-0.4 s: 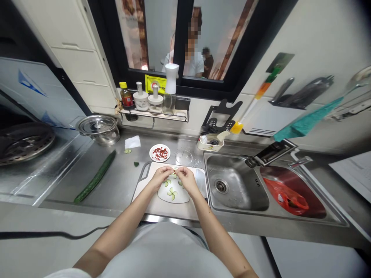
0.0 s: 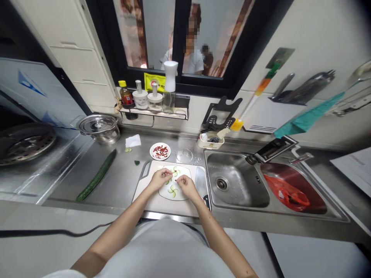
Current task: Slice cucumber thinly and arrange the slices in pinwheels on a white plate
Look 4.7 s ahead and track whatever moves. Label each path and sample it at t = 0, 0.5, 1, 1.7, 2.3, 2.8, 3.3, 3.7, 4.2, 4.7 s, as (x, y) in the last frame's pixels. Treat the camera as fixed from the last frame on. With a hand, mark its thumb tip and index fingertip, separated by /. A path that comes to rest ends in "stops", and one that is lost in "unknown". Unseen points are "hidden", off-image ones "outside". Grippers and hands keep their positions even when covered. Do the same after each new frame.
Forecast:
tiny red chili piece: (176, 180) (174, 189) stops
left hand: (172, 175)/(172, 175) (171, 187)/(171, 187) (172, 188)/(171, 189) (171, 188)/(171, 189) (171, 188)/(171, 189) (172, 188)/(171, 189) (170, 185)/(170, 185) (163, 165)/(163, 164) (166, 156)/(167, 154) (165, 154)/(165, 152)
right hand: (177, 180)/(177, 181) (177, 188)/(176, 191) (176, 189)/(176, 192) (177, 189)/(176, 190) (177, 188)/(177, 189) (177, 189)/(176, 189) (179, 186)/(178, 187) (184, 186)/(183, 186) stops

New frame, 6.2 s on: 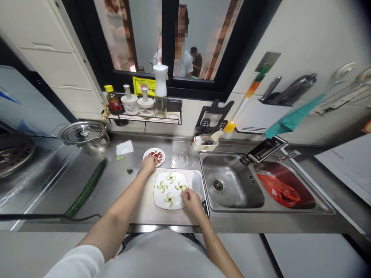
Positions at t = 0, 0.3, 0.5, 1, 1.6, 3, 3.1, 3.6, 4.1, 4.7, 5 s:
tiny red chili piece: hidden (158, 162) (159, 166) (162, 174) (166, 184) (163, 186) stops
right hand: (184, 193)/(183, 197) (181, 192)/(180, 195) (179, 188)/(179, 191) (171, 178)/(169, 177) (168, 183)/(167, 184) stops

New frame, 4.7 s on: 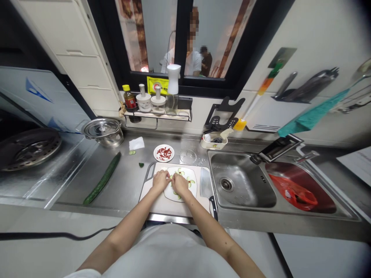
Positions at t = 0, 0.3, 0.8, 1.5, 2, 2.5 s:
left hand: (170, 178)/(169, 177) (169, 178)/(168, 177) (170, 179)/(169, 178) (166, 181)/(166, 181) (167, 189)/(165, 182) (168, 193)/(167, 187)
right hand: (174, 179)/(174, 179) (176, 178)/(176, 179) (175, 180)/(175, 180) (193, 185)/(190, 185) (204, 198)/(202, 193) (194, 196)/(194, 194)

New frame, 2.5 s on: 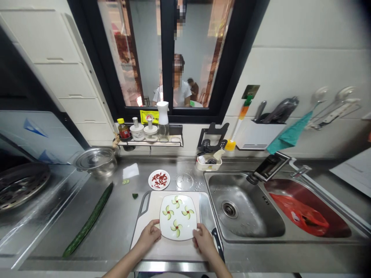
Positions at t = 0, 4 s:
left hand: (163, 230)/(162, 221) (165, 241)/(169, 237)

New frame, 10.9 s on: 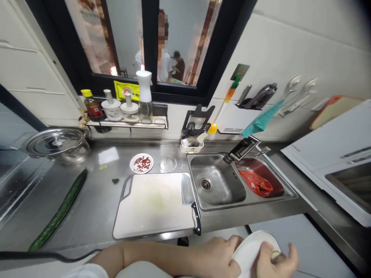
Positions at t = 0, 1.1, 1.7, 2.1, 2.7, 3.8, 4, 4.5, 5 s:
square white plate: (254, 251) (179, 178) (171, 164) (170, 162) stops
right hand: (262, 240)/(274, 234) (193, 178)/(192, 177) (184, 165)/(184, 162) (181, 163)/(181, 160) (180, 164)/(180, 160) (185, 175)/(184, 172) (191, 188)/(191, 186) (191, 200)/(195, 200) (190, 201)/(194, 201)

